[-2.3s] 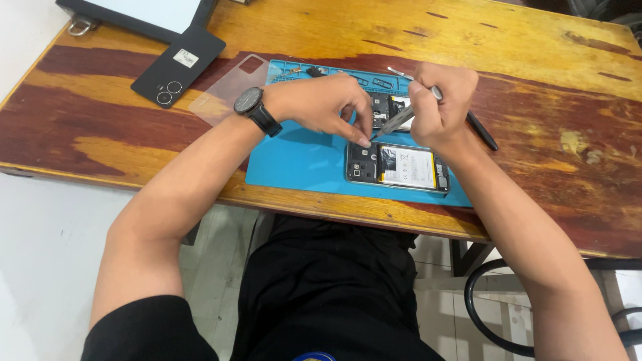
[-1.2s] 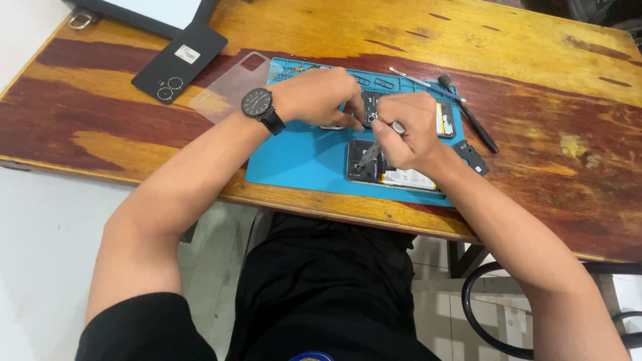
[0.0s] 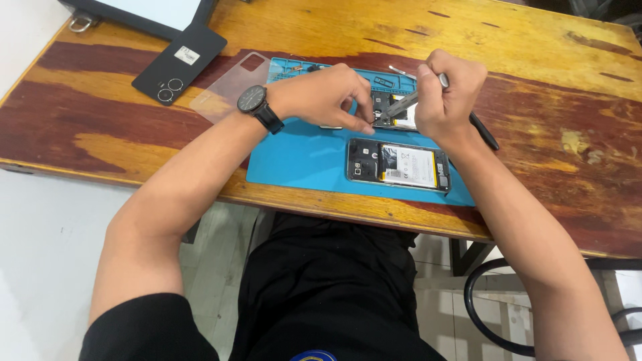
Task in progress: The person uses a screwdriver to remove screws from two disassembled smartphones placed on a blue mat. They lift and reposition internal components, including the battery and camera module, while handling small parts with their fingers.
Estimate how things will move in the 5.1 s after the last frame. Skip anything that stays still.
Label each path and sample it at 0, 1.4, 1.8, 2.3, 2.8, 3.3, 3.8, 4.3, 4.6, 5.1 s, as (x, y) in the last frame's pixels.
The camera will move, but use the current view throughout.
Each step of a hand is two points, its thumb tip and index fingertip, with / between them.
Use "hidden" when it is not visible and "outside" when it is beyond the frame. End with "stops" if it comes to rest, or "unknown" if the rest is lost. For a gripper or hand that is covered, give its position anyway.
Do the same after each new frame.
grey precision screwdriver: (411, 100) (401, 110) (413, 100) (404, 109) (402, 113) (407, 104) (432, 111) (480, 83) (474, 105) (455, 123)
left hand: (368, 135)/(368, 128) (365, 147)/(370, 127) (359, 129)/(359, 124) (362, 129)/(361, 125) (358, 181)/(356, 152) (372, 148)/(369, 140) (366, 140)/(373, 132) (372, 139)/(369, 135) (365, 133)/(365, 128) (353, 126)/(351, 124)
right hand: (427, 68)/(432, 89) (410, 80)/(422, 94) (427, 69)/(442, 87) (410, 80)/(421, 92) (406, 85)/(416, 92) (414, 78)/(427, 85) (443, 92)/(445, 97) (500, 52)/(499, 74) (482, 74)/(490, 88) (455, 96)/(465, 102)

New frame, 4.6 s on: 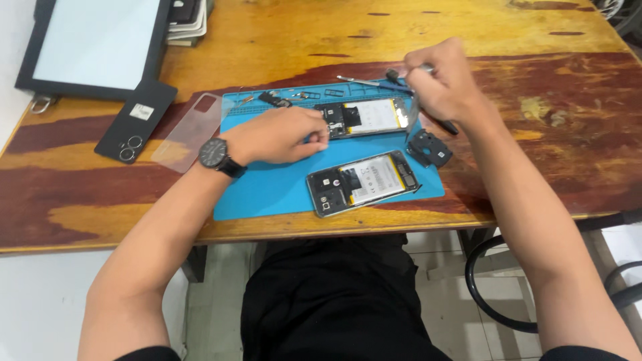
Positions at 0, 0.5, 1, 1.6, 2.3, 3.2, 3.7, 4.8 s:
grey precision screwdriver: (416, 103) (402, 124) (405, 122) (401, 122) (398, 123) (401, 126) (401, 125) (407, 120)
left hand: (319, 149)/(319, 145) (306, 145)/(305, 143) (345, 229)/(362, 156) (351, 192)/(352, 141) (407, 152)/(392, 139) (403, 139)/(402, 136) (406, 141)/(395, 135) (391, 163)/(386, 156)
right hand: (415, 74)/(427, 85) (396, 98)/(408, 102) (400, 95)/(412, 101) (394, 99)/(405, 103) (389, 98)/(393, 107) (397, 111)/(410, 111) (396, 110)/(406, 109) (403, 100)/(419, 97)

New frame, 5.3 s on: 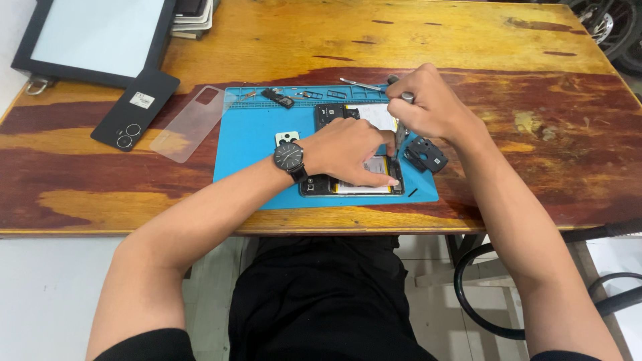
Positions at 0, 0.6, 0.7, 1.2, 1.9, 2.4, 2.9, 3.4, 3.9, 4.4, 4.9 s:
grey precision screwdriver: (402, 125) (402, 124) (401, 124) (407, 116) (419, 105) (426, 89) (421, 90) (408, 89) (408, 92) (399, 99) (412, 90)
opened smartphone with silver frame and exposed battery: (352, 176) (351, 174) (351, 174) (352, 173) (355, 178) (345, 130) (334, 127) (331, 134) (330, 137) (329, 135) (331, 141)
left hand: (390, 186)/(384, 156) (391, 183)/(384, 153) (390, 183)/(384, 154) (381, 206)/(383, 152) (368, 198)/(385, 166) (362, 108)/(360, 106) (356, 110)/(336, 123) (357, 120)/(334, 125) (357, 124)/(336, 126) (359, 121)/(335, 121) (360, 131)/(348, 120)
right hand: (398, 106)/(412, 104) (397, 102)/(412, 101) (398, 103)/(410, 101) (406, 93)/(419, 96) (420, 82)/(436, 90) (438, 56)/(450, 75) (430, 58)/(441, 80) (416, 53)/(418, 82) (416, 58)/(424, 80) (393, 65)/(406, 90) (414, 48)/(431, 83)

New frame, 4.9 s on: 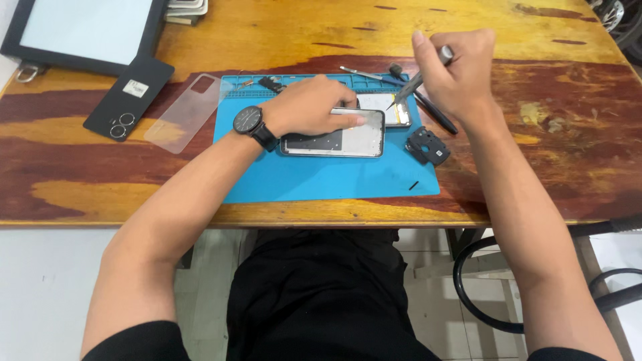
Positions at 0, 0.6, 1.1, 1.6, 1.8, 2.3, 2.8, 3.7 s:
grey precision screwdriver: (416, 80) (420, 79) (415, 86) (410, 94) (410, 93) (410, 94) (402, 107) (384, 140)
opened smartphone with silver frame and exposed battery: (331, 133) (335, 147) (331, 181) (327, 182) stops
left hand: (361, 123)/(350, 112) (344, 160)/(340, 137) (341, 217)/(336, 173) (372, 157)/(373, 146) (376, 162)/(373, 156) (306, 117)/(300, 110) (286, 151)/(277, 123) (335, 213)/(341, 158)
right hand: (419, 35)/(436, 73) (426, 30)/(444, 68) (417, 41)/(436, 72) (405, 54)/(427, 83) (407, 54)/(427, 81) (406, 55)/(427, 82) (393, 73)/(407, 95) (370, 117)/(389, 125)

